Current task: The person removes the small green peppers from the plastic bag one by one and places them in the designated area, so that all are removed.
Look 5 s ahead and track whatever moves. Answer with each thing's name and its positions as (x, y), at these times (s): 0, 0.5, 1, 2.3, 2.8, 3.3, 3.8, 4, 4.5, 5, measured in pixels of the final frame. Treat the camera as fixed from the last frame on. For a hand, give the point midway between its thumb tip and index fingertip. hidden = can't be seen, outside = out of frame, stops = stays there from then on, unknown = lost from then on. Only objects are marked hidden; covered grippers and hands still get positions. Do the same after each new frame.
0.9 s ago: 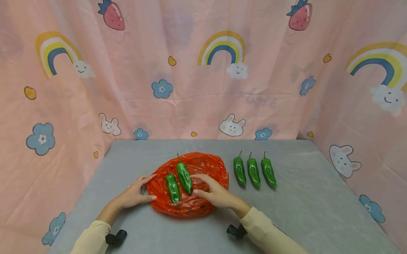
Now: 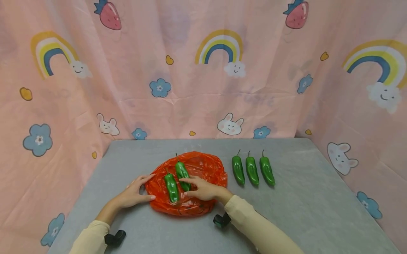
green pepper: (183, 176) (184, 176) (187, 175) (200, 165) (206, 164) (213, 165) (223, 164) (226, 163) (239, 163) (253, 159)
right hand: (188, 186) (190, 186) (193, 180) (206, 168) (212, 169) (219, 170) (228, 169) (232, 169) (245, 168) (258, 162)

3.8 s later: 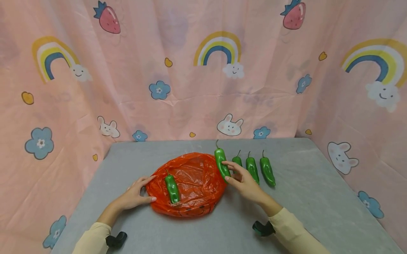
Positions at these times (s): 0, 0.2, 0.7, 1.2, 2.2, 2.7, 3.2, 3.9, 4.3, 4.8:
green pepper: (223, 164) (226, 164) (239, 164) (252, 159) (273, 162) (280, 162) (283, 166) (281, 170) stops
right hand: (228, 169) (232, 169) (245, 169) (258, 163) (278, 165) (284, 165) (287, 168) (285, 172) stops

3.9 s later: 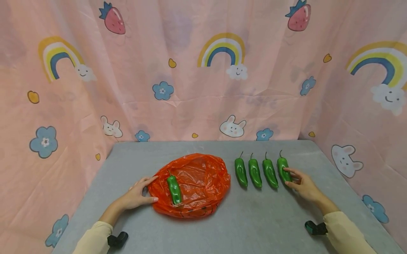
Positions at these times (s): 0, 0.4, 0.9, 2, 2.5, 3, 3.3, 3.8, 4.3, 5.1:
right hand: (288, 175) (288, 176) (289, 176) (285, 165) (274, 167) (260, 175) (252, 178) (237, 183) (225, 186) (204, 192)

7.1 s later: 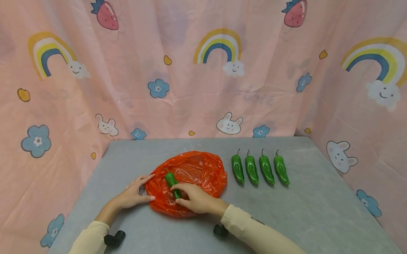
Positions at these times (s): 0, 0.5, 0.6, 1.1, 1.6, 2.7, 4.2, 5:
green pepper: (174, 186) (176, 181) (176, 178) (182, 171) (190, 169) (200, 171) (219, 166) (234, 164)
right hand: (179, 194) (181, 187) (182, 185) (190, 179) (194, 174) (203, 176) (223, 169) (237, 168)

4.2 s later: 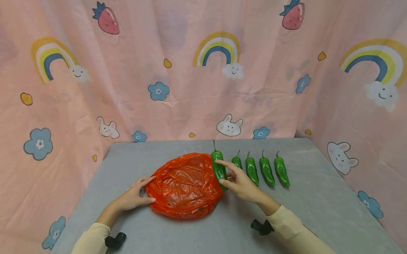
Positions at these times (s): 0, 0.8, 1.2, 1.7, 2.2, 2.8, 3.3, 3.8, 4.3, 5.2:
green pepper: (219, 168) (234, 165) (243, 167) (256, 167) (266, 167) (279, 166) (287, 166) (297, 169) (299, 172) (297, 174)
right hand: (223, 171) (236, 170) (246, 170) (260, 170) (269, 170) (282, 167) (290, 166) (299, 168) (302, 172) (302, 174)

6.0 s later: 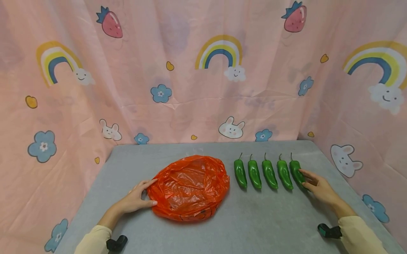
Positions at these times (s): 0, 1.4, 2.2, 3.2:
left hand: (165, 188) (164, 189) (162, 183) (160, 177)
right hand: (305, 175) (306, 175) (311, 170) (287, 165)

